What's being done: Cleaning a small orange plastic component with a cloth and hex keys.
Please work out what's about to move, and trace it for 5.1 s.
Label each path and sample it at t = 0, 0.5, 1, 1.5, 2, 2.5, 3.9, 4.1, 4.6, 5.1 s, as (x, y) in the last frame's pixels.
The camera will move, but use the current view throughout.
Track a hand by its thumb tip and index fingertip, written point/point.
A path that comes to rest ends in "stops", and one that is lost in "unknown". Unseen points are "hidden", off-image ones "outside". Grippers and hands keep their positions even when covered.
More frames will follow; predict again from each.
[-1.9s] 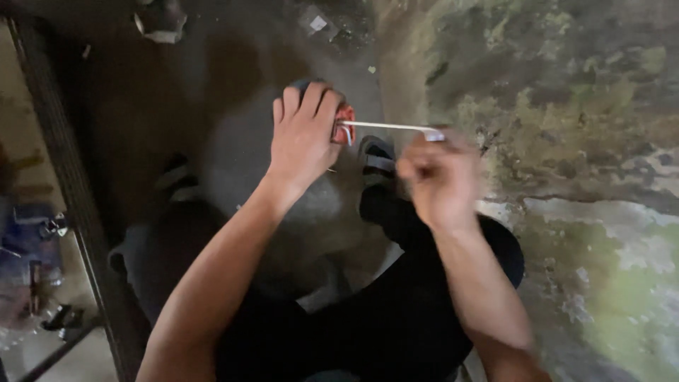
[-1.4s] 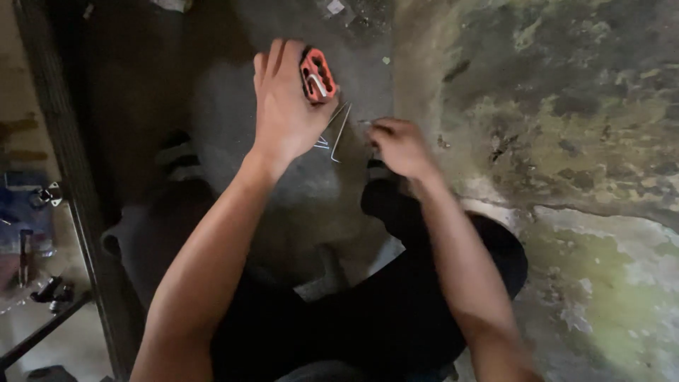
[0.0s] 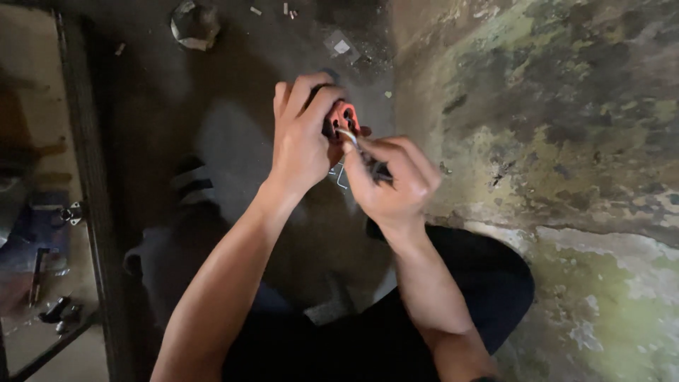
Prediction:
orange plastic hex key holder: (344, 120) (335, 106) (327, 118) (290, 104) (222, 88) hidden (276, 113) (279, 111) (302, 114) (345, 117)
blue cloth: (327, 81) (306, 82) (311, 107) (304, 165) (272, 123) (267, 138) (298, 154) (301, 157) (326, 171) (350, 173)
black plastic hex key holder: hidden hidden hidden hidden (308, 210) hidden (334, 124) (361, 140) (383, 172) (412, 141)
silver hex key: (348, 135) (375, 114) (377, 122) (356, 155) hidden hidden hidden hidden hidden hidden
left hand: (351, 128)/(344, 97) (344, 110)/(331, 81) (361, 152)/(341, 93) (326, 113)/(309, 106) (245, 84)/(251, 88) (221, 144)/(237, 127) (253, 80)/(274, 78) (237, 77)/(289, 92) (269, 79)/(296, 101) (313, 81)/(344, 106)
right hand: (352, 142)/(366, 138) (398, 121)/(414, 128) (413, 116)/(417, 113) (349, 168)/(357, 158) (361, 195)/(363, 185) (303, 288)/(298, 285) (335, 143)/(349, 122) (358, 148)/(367, 121) (370, 170)/(390, 135) (381, 152)/(405, 125)

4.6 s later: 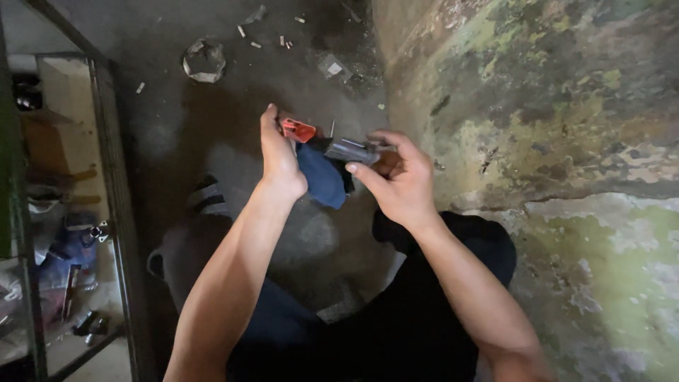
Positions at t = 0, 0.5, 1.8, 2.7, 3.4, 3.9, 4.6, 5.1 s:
orange plastic hex key holder: (297, 129) (333, 128) (358, 125) (352, 130) (301, 96) (283, 100) (313, 110) (332, 126)
blue cloth: (321, 176) (342, 175) (354, 161) (348, 175) (310, 128) (300, 142) (331, 154) (399, 160)
black plastic hex key holder: (352, 152) (373, 134) (385, 146) (383, 144) (364, 177) (339, 229) stops
left hand: (268, 103)/(291, 119) (304, 101)/(332, 119) (355, 135)/(346, 96) (355, 137)/(349, 112) (274, 97)/(281, 78) (266, 97)/(279, 95) (289, 94)/(308, 81) (336, 147)/(335, 110)
right hand: (357, 168)/(371, 137) (366, 154)/(384, 129) (385, 138)/(378, 143) (382, 148)/(373, 135) (354, 184)/(362, 178) (335, 230)/(346, 222) (360, 149)/(361, 149) (380, 195)/(381, 183)

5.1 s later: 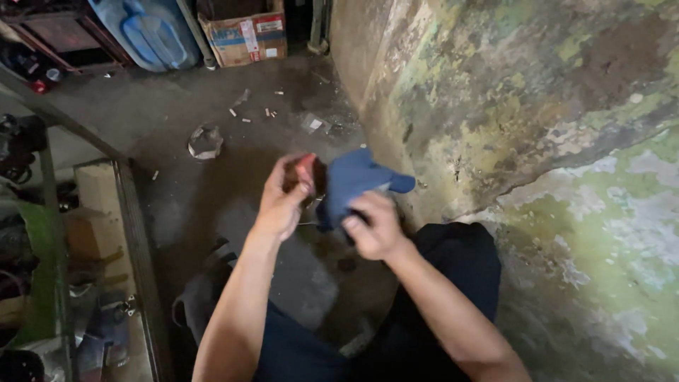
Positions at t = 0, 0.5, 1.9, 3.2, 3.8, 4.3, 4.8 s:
orange plastic hex key holder: (304, 170) hidden (341, 189) (326, 180) (335, 199) (332, 191) (331, 200)
blue cloth: (359, 185) (333, 211) (348, 195) (348, 195) (351, 213) (348, 188) (350, 203)
left hand: (310, 186)/(305, 157) (336, 215)/(337, 198) (336, 196)/(329, 191) (321, 186)/(312, 171) (333, 214)/(331, 177) (335, 210)/(332, 181) (335, 214)/(330, 187)
right hand: (350, 216)/(350, 206) (343, 187)/(337, 189) (372, 171)/(345, 173) (342, 200)/(349, 187) (361, 199)/(356, 192) (353, 210)/(351, 198) (354, 214)/(353, 202)

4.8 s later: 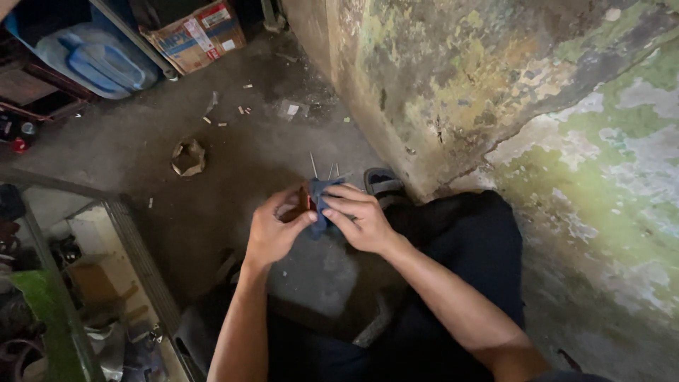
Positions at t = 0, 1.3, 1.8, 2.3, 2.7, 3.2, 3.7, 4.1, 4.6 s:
orange plastic hex key holder: (306, 199) (315, 190) (308, 195) (325, 203) (321, 182) (317, 192) (327, 198) (313, 187) (321, 198)
blue cloth: (323, 199) (336, 177) (326, 200) (352, 198) (354, 192) (340, 199) (347, 199) (339, 206) (349, 200)
left hand: (312, 213)/(301, 185) (307, 190)/(310, 181) (300, 191)/(307, 185) (310, 194)/(318, 186) (310, 190)/(307, 180) (311, 198)/(308, 196) (330, 211)/(316, 185) (320, 203)/(301, 170) (324, 213)/(298, 170)
right hand: (329, 211)/(326, 198) (334, 200)/(336, 188) (334, 205)/(331, 193) (343, 189)/(340, 180) (375, 175)/(372, 170) (337, 191)/(337, 182) (345, 191)/(341, 183) (337, 198)/(332, 192) (340, 196)/(340, 188)

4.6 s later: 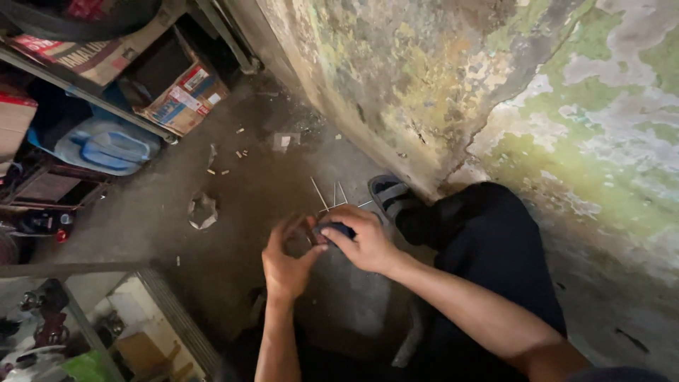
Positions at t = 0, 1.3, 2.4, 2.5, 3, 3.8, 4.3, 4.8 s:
orange plastic hex key holder: (314, 231) (319, 249) (325, 240) (328, 237) (302, 231) (317, 227) (313, 218) (307, 224)
blue cloth: (336, 230) (343, 256) (350, 245) (352, 235) (333, 242) (342, 237) (326, 219) (328, 231)
left hand: (320, 245)/(286, 210) (322, 263)/(292, 219) (309, 229)/(310, 219) (310, 235)/(312, 225) (284, 229)/(292, 220) (299, 229)/(299, 221) (315, 230)/(307, 222) (297, 230)/(296, 230)
right hand: (327, 228)/(325, 220) (332, 215)/(330, 216) (333, 220)/(333, 213) (336, 221)/(337, 214) (324, 247)/(324, 237) (327, 227)/(330, 220) (328, 219)/(326, 210) (327, 228)/(322, 218)

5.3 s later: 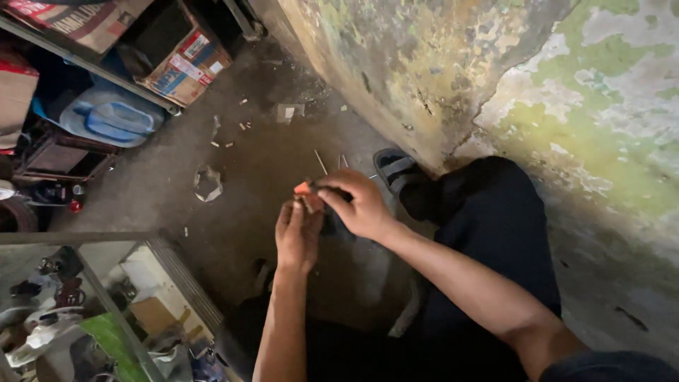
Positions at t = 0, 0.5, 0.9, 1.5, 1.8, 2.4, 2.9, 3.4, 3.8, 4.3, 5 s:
orange plastic hex key holder: (308, 196) (293, 192) (298, 193) (290, 189) (301, 194) (301, 193) (301, 197) (294, 196) (299, 197) (312, 199) (315, 210)
blue cloth: (333, 207) (333, 203) (324, 195) (326, 184) (332, 190) (339, 204) (333, 184) (333, 206) (335, 200) (335, 212) (336, 201)
left hand: (285, 201)/(296, 194) (285, 201)/(291, 187) (292, 200)/(295, 186) (295, 202)/(278, 185) (302, 206)/(286, 187) (305, 206)/(286, 189) (307, 213)/(290, 192) (300, 209)/(280, 196) (301, 209)/(280, 192) (302, 204)/(298, 190) (315, 214)/(318, 200)
right hand: (321, 196)/(319, 187) (321, 204)/(316, 197) (323, 198)/(314, 191) (328, 191)/(318, 181) (321, 190)/(319, 177) (320, 197)/(319, 187) (333, 176)/(334, 171) (320, 207)/(321, 197) (321, 196)/(322, 186) (322, 196)/(318, 191) (327, 187)/(327, 179)

